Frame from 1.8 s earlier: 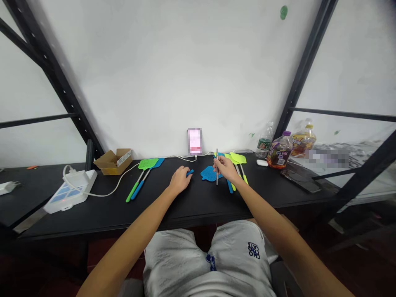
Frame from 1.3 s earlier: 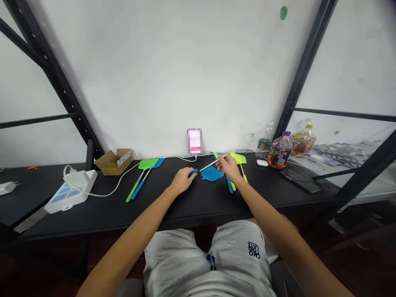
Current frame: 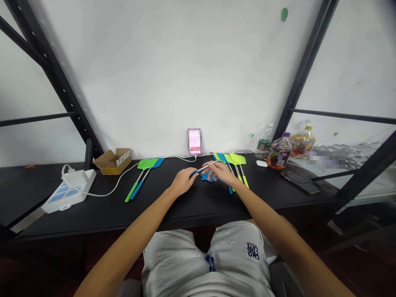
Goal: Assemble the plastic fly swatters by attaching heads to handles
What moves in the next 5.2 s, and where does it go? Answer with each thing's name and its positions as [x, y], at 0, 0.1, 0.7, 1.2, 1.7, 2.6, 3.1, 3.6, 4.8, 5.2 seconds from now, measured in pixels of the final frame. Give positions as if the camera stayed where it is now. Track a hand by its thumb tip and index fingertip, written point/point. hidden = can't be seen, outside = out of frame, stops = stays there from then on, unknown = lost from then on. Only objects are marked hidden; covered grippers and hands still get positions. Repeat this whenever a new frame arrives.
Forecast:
blue fly swatter head: [208, 176] [208, 176] [207, 173] [224, 155] [220, 157] [218, 161] [227, 149] [236, 135] [231, 158] [234, 158]
metal swatter rod: [207, 166] [207, 166] [200, 162] [196, 163] [198, 163] [198, 168] [206, 167] [235, 155] hidden hidden
blue swatter handle grip: [193, 173] [193, 174] [189, 172] [179, 174] [178, 174] [177, 175] [192, 177] [235, 174] [242, 184] [240, 186]
green fly swatter head: [147, 163] [147, 163] [147, 163] [147, 163] [147, 163] [147, 163] [147, 163] [147, 163] [156, 156] [205, 163]
metal swatter rod: [140, 176] [140, 176] [140, 176] [140, 176] [140, 176] [140, 176] [140, 176] [140, 176] [145, 172] [181, 168]
green swatter handle grip: [131, 191] [131, 191] [131, 191] [131, 191] [131, 191] [131, 191] [131, 191] [131, 191] [129, 192] [160, 173]
left hand: [198, 174]/[200, 173] [198, 173]/[200, 171] [193, 170]/[193, 171] [188, 170]/[190, 172] [188, 170]/[191, 172] [188, 172]/[192, 173] [200, 174]/[202, 176] [176, 166]/[176, 168] [151, 170]/[149, 168] [187, 170]/[191, 167]
right hand: [208, 163]/[203, 167] [207, 165]/[204, 167] [204, 181]/[214, 169] [224, 155]/[225, 153] [222, 156]/[222, 154] [218, 160]/[219, 159] [206, 166]/[205, 168] [233, 151]/[233, 159] [236, 161]/[236, 165] [226, 155]/[227, 165]

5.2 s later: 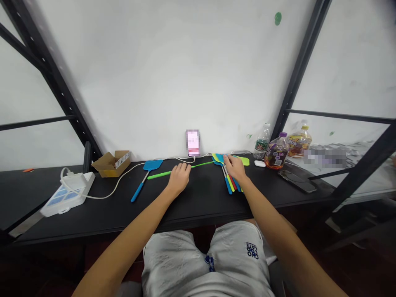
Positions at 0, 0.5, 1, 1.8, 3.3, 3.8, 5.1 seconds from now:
green fly swatter head: [203, 164] [206, 168] [203, 164] [207, 168] [207, 176] stops
metal swatter rod: [180, 170] [184, 173] [181, 173] [183, 175] [197, 175] [208, 166] [219, 160]
green swatter handle grip: [159, 175] [161, 178] [159, 182] [162, 181] [178, 180] [192, 176] [201, 169]
left hand: [185, 171]/[189, 168] [189, 174]/[193, 172] [189, 172]/[190, 172] [194, 175]/[192, 177] [202, 177]/[205, 177] [200, 175]/[200, 174] [199, 173]/[198, 173]
right hand: [224, 156]/[225, 165] [217, 161]/[220, 173] [213, 167]/[218, 172] [220, 157]/[217, 172] [206, 171]/[210, 177] [214, 160]/[214, 165] [220, 155]/[218, 162]

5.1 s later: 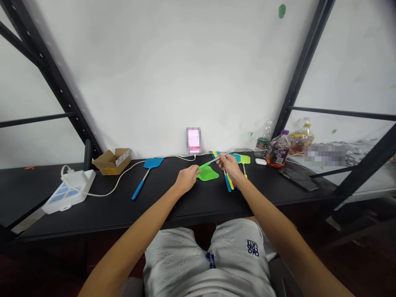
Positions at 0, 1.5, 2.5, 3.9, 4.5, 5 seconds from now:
green fly swatter head: [207, 174] [207, 174] [207, 174] [206, 170] [221, 156] [220, 158]
metal swatter rod: [220, 158] [223, 156] [221, 158] [199, 163] [201, 163] [200, 166]
green swatter handle grip: [202, 167] [196, 164] [200, 166] [188, 172] [185, 172] [185, 173]
left hand: [199, 171]/[199, 170] [192, 168]/[192, 167] [197, 171]/[197, 170] [195, 175]/[192, 176] [193, 169]/[189, 176] [192, 171]/[189, 176]
right hand: [221, 153]/[218, 160] [233, 147]/[231, 156] [219, 156]/[215, 159] [209, 168]/[211, 164] [227, 154]/[225, 156] [226, 155]/[224, 157]

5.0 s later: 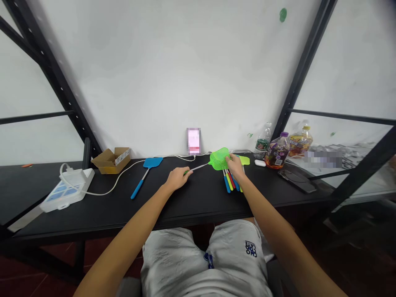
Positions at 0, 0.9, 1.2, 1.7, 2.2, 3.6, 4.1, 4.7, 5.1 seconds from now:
green fly swatter head: [220, 158] [225, 148] [227, 147] [236, 142] [229, 157] [226, 156] stops
metal swatter rod: [200, 167] [204, 162] [207, 165] [234, 159] [230, 169] hidden hidden hidden hidden
green swatter handle grip: [184, 173] [189, 175] [193, 176] [233, 178] [232, 184] stops
blue fly swatter head: [152, 163] [152, 163] [152, 163] [152, 163] [154, 162] [206, 165] [204, 164] [205, 160] [204, 169]
metal swatter rod: [145, 174] [145, 174] [145, 174] [145, 174] [144, 174] [183, 171] stops
blue swatter handle grip: [137, 189] [137, 189] [137, 189] [137, 189] hidden [160, 177] [160, 179] stops
left hand: [192, 171]/[189, 176] [199, 169]/[197, 175] [202, 172]/[200, 178] [171, 165]/[169, 163] [150, 173]/[144, 170] [191, 170]/[187, 173] [191, 169]/[186, 173] stops
right hand: [226, 156]/[224, 157] [216, 158]/[215, 159] [211, 162]/[207, 162] [234, 151]/[234, 161] [227, 165]/[231, 170] unknown

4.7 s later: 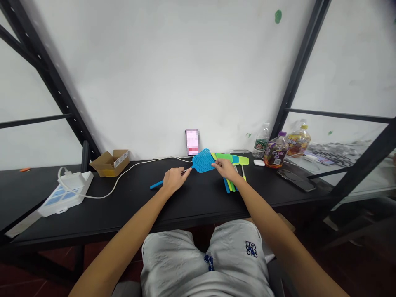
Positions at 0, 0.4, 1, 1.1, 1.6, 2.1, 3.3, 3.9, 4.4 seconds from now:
blue fly swatter head: [204, 161] [203, 170] [202, 176] stops
metal swatter rod: [181, 172] [180, 173] [198, 172] [198, 172] [206, 163] [208, 163] [216, 161] [214, 163] [207, 165]
blue swatter handle grip: [157, 184] [158, 183] [171, 181] [172, 181] [190, 173] [190, 173] [184, 167] [185, 173] [187, 174]
left hand: [190, 170]/[183, 177] [190, 170]/[184, 177] [197, 176]/[199, 173] [197, 176]/[198, 173] [194, 173]/[195, 173] [196, 174]/[196, 173] [185, 168]/[185, 171] [186, 174]/[186, 174] [191, 174]/[191, 175]
right hand: [212, 164]/[218, 168] [211, 166]/[217, 171] [203, 172]/[206, 176] [203, 171]/[208, 176] [214, 157]/[218, 164] [210, 162]/[206, 164] [225, 151]/[224, 159] [222, 156]/[222, 160] [217, 156]/[216, 160]

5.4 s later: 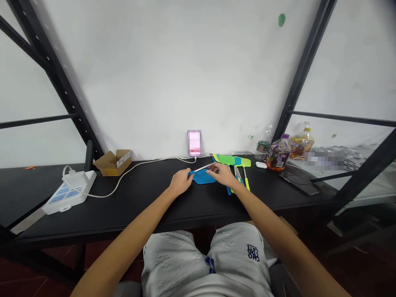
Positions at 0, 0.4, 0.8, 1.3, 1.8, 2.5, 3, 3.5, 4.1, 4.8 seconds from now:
blue fly swatter head: [203, 177] [203, 177] [204, 176] [203, 173] [223, 154] [219, 155] [219, 156] [217, 157] [227, 153] [235, 151]
metal swatter rod: [205, 167] [204, 171] [204, 172] [203, 168] [197, 161] [198, 163] [198, 166] [198, 168] [204, 166] [212, 164]
right hand: [207, 171]/[208, 170] [206, 184]/[210, 175] [206, 184]/[211, 176] [206, 180]/[211, 173] [228, 156]/[227, 156] [226, 156]/[224, 158] [227, 156]/[225, 153] [226, 156]/[223, 153] [215, 160]/[212, 163] [219, 156]/[218, 161]

